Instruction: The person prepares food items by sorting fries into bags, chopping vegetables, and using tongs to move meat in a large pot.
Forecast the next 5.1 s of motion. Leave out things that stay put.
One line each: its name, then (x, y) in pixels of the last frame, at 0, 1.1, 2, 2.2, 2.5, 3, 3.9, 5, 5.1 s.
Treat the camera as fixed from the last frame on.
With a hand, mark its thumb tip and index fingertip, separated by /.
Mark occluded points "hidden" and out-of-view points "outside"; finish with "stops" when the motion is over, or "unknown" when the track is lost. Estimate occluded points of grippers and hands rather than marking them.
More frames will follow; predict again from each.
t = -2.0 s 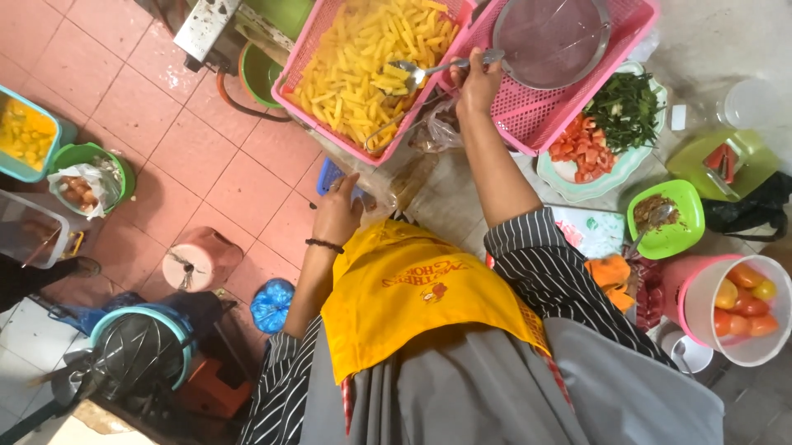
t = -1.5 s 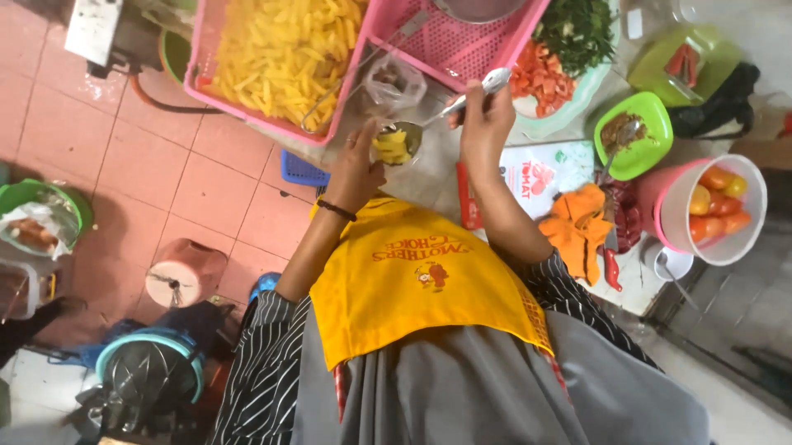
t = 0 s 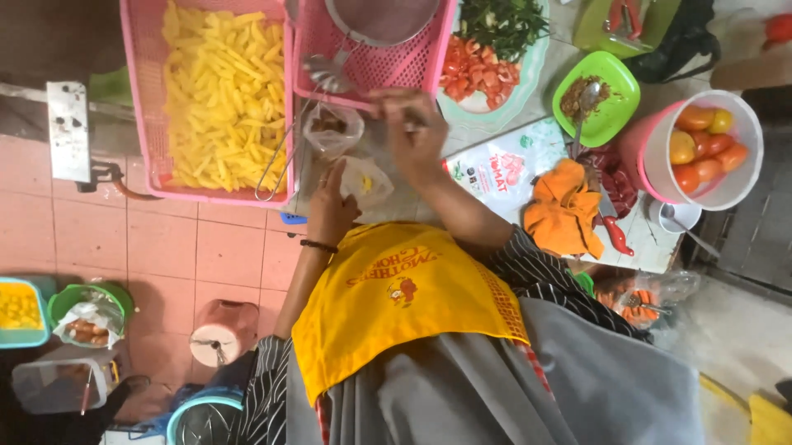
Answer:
large metal serving spoon: (353, 90) (498, 125) (483, 153) (519, 137) (498, 125) (479, 131) (464, 138) stops
clear plastic bag: (365, 183) (411, 175) (400, 160) (384, 139) (376, 144) (375, 149) (266, 268) outside outside
left hand: (350, 196)/(344, 159) (399, 186)/(395, 148) (383, 172)/(389, 132) (366, 155)/(374, 117) (360, 164)/(361, 131) (363, 168)/(357, 132) (248, 282)/(248, 249) outside outside
right hand: (392, 103)/(388, 106) (537, 132)/(544, 131) (524, 176)/(537, 170) (551, 156)/(563, 154) (488, 146)/(483, 141) (459, 173)/(459, 153) (298, 129)/(289, 124) outside unknown

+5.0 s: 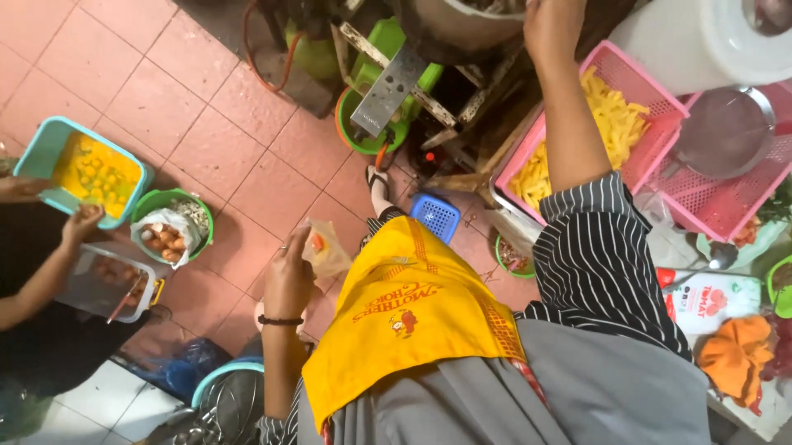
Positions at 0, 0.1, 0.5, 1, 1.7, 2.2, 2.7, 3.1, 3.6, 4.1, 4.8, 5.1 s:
clear plastic bag: (324, 250) (317, 222) (316, 100) (329, 52) (346, 22) (362, 9) outside outside outside outside outside outside
left hand: (298, 261)/(305, 226) (294, 235)/(301, 199) (289, 111)/(299, 67) (300, 63)/(314, 22) (315, 29)/outside (331, 19)/outside outside outside outside outside outside (402, 11)/outside

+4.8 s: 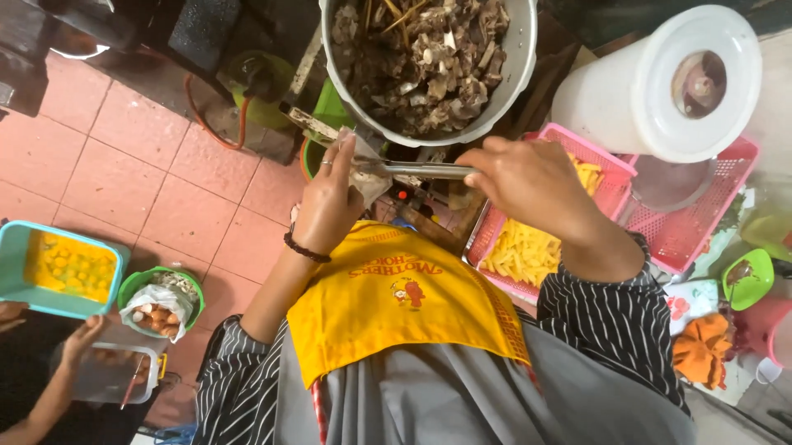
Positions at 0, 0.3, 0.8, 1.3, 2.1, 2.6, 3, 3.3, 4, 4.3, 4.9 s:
clear plastic bag: (368, 176) (376, 180) (363, 178) (358, 176) (348, 166) (346, 176) (341, 180) (336, 181) (334, 185) (332, 188) (326, 187)
metal tongs: (418, 169) (429, 172) (476, 96) (502, 100) (493, 89) (506, 98) (514, 21) (538, 13) (403, 163) (367, 188) (358, 102)
left hand: (348, 191)/(350, 136) (354, 197)/(359, 145) (340, 197)/(342, 146) (334, 196)/(336, 142) (325, 184)/(325, 127) (324, 196)/(324, 140) (322, 199)/(317, 143) (315, 202)/(309, 146) (306, 198)/(309, 139) (299, 206)/(313, 148) (295, 213)/(312, 151)
right hand: (467, 180)/(464, 165) (477, 191)/(475, 165) (504, 110)/(504, 104) (538, 111)/(541, 95) (530, 115)/(535, 97) (535, 107)/(543, 99) (543, 41)/(560, 29) (572, 32)/(579, 19) (459, 167)/(456, 150) (407, 206)/(402, 181) (374, 183)/(402, 148)

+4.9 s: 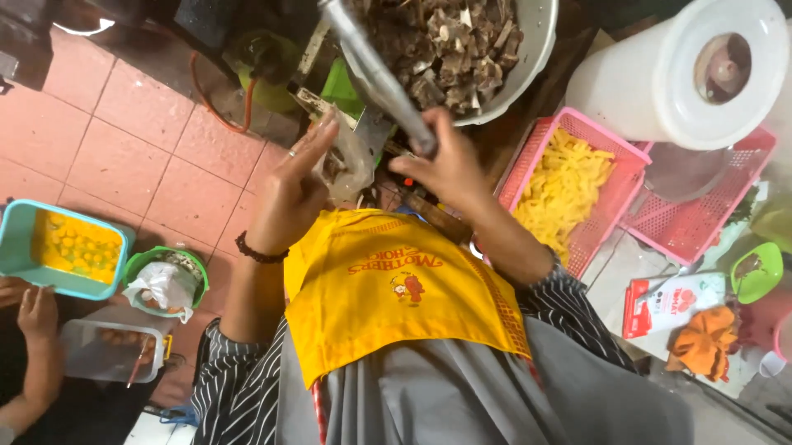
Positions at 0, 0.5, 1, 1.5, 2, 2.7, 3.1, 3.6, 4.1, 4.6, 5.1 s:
clear plastic bag: (346, 163) (363, 130) outside (358, 47) (338, 114) (391, 328) (441, 385) (536, 407) (626, 288) (626, 270) (626, 270)
metal tongs: (381, 77) (387, 56) outside (504, 64) (534, 136) hidden hidden hidden hidden hidden hidden
left hand: (314, 189)/(334, 125) (316, 141)/(341, 81) outside unknown
right hand: (393, 162)/(422, 127) (370, 107)/(379, 51) outside (504, 90)/(533, 68) (384, 156)/(397, 58) (430, 323)/(436, 288) (452, 383)/(474, 380) outside/(572, 436) outside (538, 432)/(540, 418) (658, 334)/(665, 323)

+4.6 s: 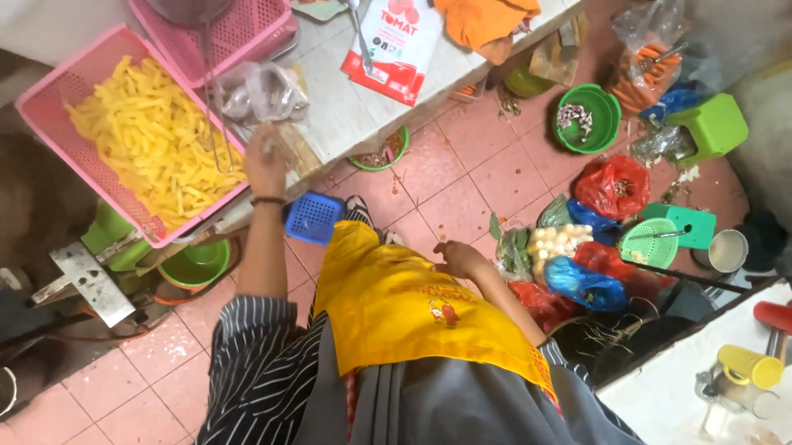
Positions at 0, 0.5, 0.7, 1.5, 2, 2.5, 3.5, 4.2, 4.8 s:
clear plastic bag: hidden hidden hidden (322, 27) (309, 67) (336, 89) (307, 84) (324, 64) (335, 52)
red and white Tomat bag packet: (396, 43) (388, 19) stops
left hand: (273, 145)/(272, 131) (334, 187)/(335, 173) (313, 173)/(311, 155) (312, 81)/(308, 65) (339, 76)/(328, 88) (307, 87)/(307, 80) (295, 95)/(296, 87) (305, 81)/(311, 66) (313, 62)/(314, 58)
right hand: (432, 268)/(432, 253) (393, 76)/(384, 62) (395, 60)/(385, 36) (350, 13)/(359, 18) (339, 54)/(340, 54) (366, 67)/(356, 87) outside outside outside

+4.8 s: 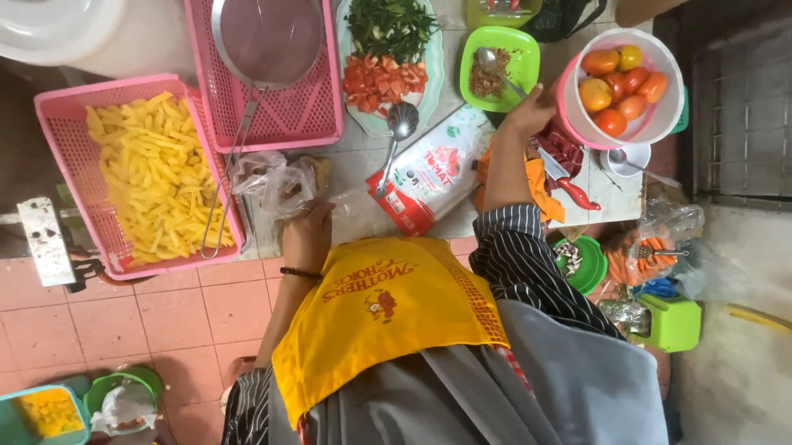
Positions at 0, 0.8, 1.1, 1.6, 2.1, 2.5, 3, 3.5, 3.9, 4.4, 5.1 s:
large metal serving spoon: (394, 143) (394, 143) (394, 143) (394, 143) (394, 143) (394, 143) (394, 143) (394, 143) (410, 139) (174, 190) (193, 206)
clear plastic bag: (353, 211) (338, 205) (333, 200) (337, 202) (341, 174) (347, 178) (345, 177) (308, 234) (250, 283) (190, 324) (164, 343)
small metal spoon: (502, 74) (501, 68) (527, 79) (516, 83) (421, 121) (366, 174) (490, 90) (498, 80) stops
left hand: (327, 213)/(331, 207) (311, 217)/(321, 199) (308, 208)/(316, 196) (312, 214)/(320, 199) (337, 194)/(327, 166) (334, 198)/(328, 167) (332, 203)/(323, 172) (294, 251)/(291, 230) (245, 297)/(233, 281) (183, 346)/(169, 333) (158, 364)/(143, 352)
right hand: (539, 82)/(543, 90) (528, 75)/(537, 81) (545, 77)/(556, 77) (550, 91)/(553, 98) (470, 107)/(478, 113) (367, 181)/(366, 179) (517, 108)/(523, 114) (407, 140)/(417, 139) (396, 163)/(401, 168) (193, 184)/(188, 180) (199, 201)/(196, 195)

